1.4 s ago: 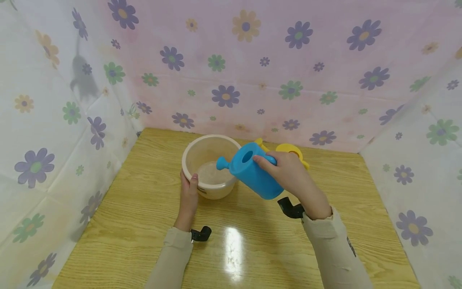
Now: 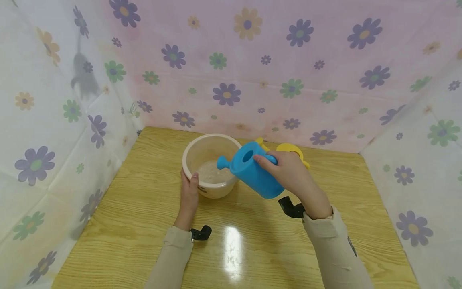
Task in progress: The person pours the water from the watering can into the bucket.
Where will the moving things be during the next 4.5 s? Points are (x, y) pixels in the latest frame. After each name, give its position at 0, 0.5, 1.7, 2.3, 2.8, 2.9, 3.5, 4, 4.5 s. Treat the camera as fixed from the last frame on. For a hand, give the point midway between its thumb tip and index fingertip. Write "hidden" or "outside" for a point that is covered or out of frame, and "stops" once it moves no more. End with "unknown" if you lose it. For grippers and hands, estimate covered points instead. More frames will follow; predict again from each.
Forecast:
blue watering can: (256, 170) (256, 170) (252, 166) (249, 166) (249, 165) (249, 165) (246, 165) (243, 164) (240, 163)
right hand: (268, 165) (268, 165) (258, 158) (258, 158) (260, 157) (259, 157) (254, 156) (249, 155) (246, 153)

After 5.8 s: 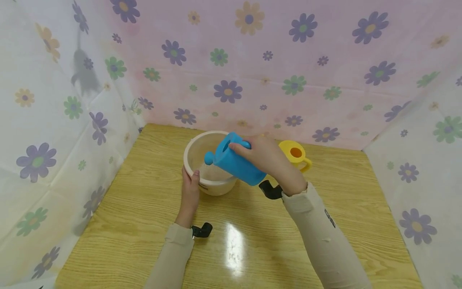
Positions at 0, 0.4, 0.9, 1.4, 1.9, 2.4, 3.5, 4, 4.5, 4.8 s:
blue watering can: (239, 161) (238, 161) (238, 160) (238, 161) (237, 161) (240, 158) (243, 159) (257, 160) (272, 170) (278, 175)
right hand: (240, 151) (245, 150) (243, 151) (243, 151) (236, 149) (243, 146) (249, 147) (261, 146) (293, 168) (303, 178)

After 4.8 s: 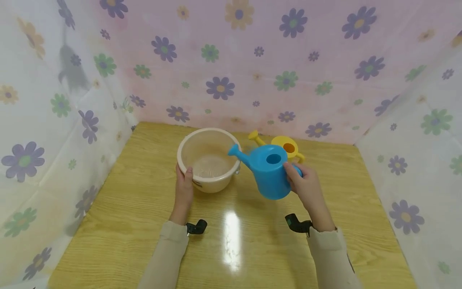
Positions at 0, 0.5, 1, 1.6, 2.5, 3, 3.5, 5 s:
blue watering can: (271, 171) (274, 178) (275, 183) (280, 187) (281, 197) stops
yellow watering can: (284, 148) (284, 148) (284, 148) (284, 148) (284, 148) (284, 148) (284, 148) (292, 160)
right hand: (294, 173) (301, 184) (302, 192) (307, 197) (309, 204) (307, 202) (310, 185) (302, 174)

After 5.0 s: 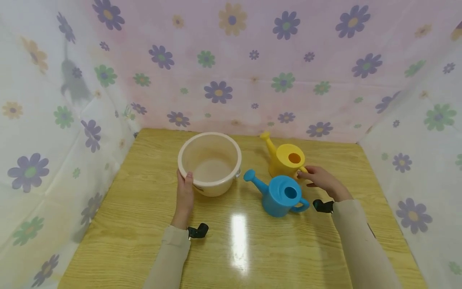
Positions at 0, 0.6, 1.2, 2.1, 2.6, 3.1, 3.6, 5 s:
yellow watering can: (287, 161) (299, 171) (304, 178) (313, 193) (322, 195) (334, 193) (309, 188) (261, 187)
right hand: (303, 175) (310, 190) (316, 195) (320, 208) (330, 214) (347, 218) (330, 212) (284, 206)

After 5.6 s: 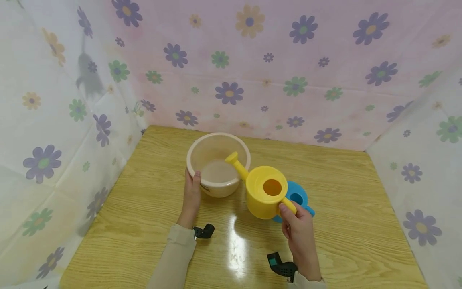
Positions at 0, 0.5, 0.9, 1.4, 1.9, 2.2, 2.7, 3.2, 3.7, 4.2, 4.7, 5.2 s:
right hand: (285, 207) (288, 204) (289, 198) (291, 195) (291, 189) (290, 185) (289, 182) stops

